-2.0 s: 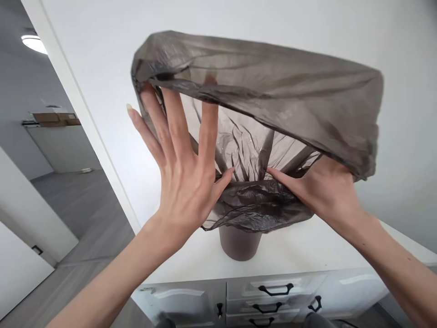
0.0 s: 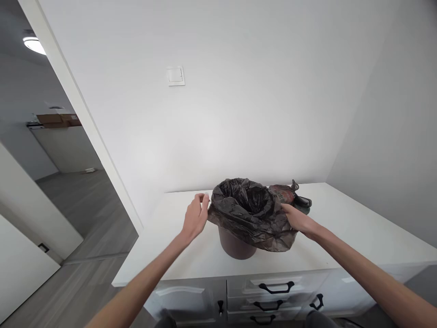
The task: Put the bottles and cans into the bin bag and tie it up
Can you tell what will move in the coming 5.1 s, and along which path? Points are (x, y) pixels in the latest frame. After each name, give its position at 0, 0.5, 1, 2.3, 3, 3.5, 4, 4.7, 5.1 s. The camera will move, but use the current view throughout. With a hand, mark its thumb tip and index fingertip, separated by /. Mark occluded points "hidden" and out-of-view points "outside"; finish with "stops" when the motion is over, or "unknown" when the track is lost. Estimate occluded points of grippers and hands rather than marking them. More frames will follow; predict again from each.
translucent black bin liner: (249, 212) (245, 219) (244, 223) hidden (341, 222) stops
small brown waste bin: (240, 233) (240, 233) (238, 231) hidden (331, 231) stops
left hand: (208, 197)/(210, 200) (214, 242)/(218, 246) (204, 239)/(203, 235) (209, 245)/(207, 240) (211, 244)/(209, 238) (213, 245)/(211, 237) stops
right hand: (270, 210)/(267, 207) (286, 247)/(275, 242) (243, 213)/(229, 199) unknown

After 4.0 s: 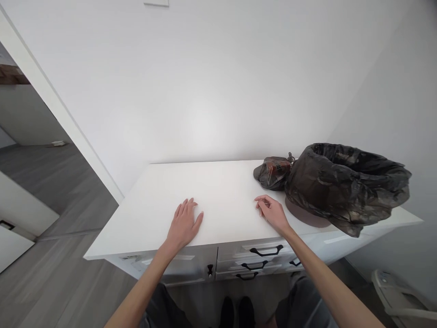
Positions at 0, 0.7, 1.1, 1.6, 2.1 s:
right hand: (260, 202)/(256, 202) (262, 191)/(262, 194) (262, 179)/(268, 186) (265, 175)/(271, 178) (263, 180)/(262, 184)

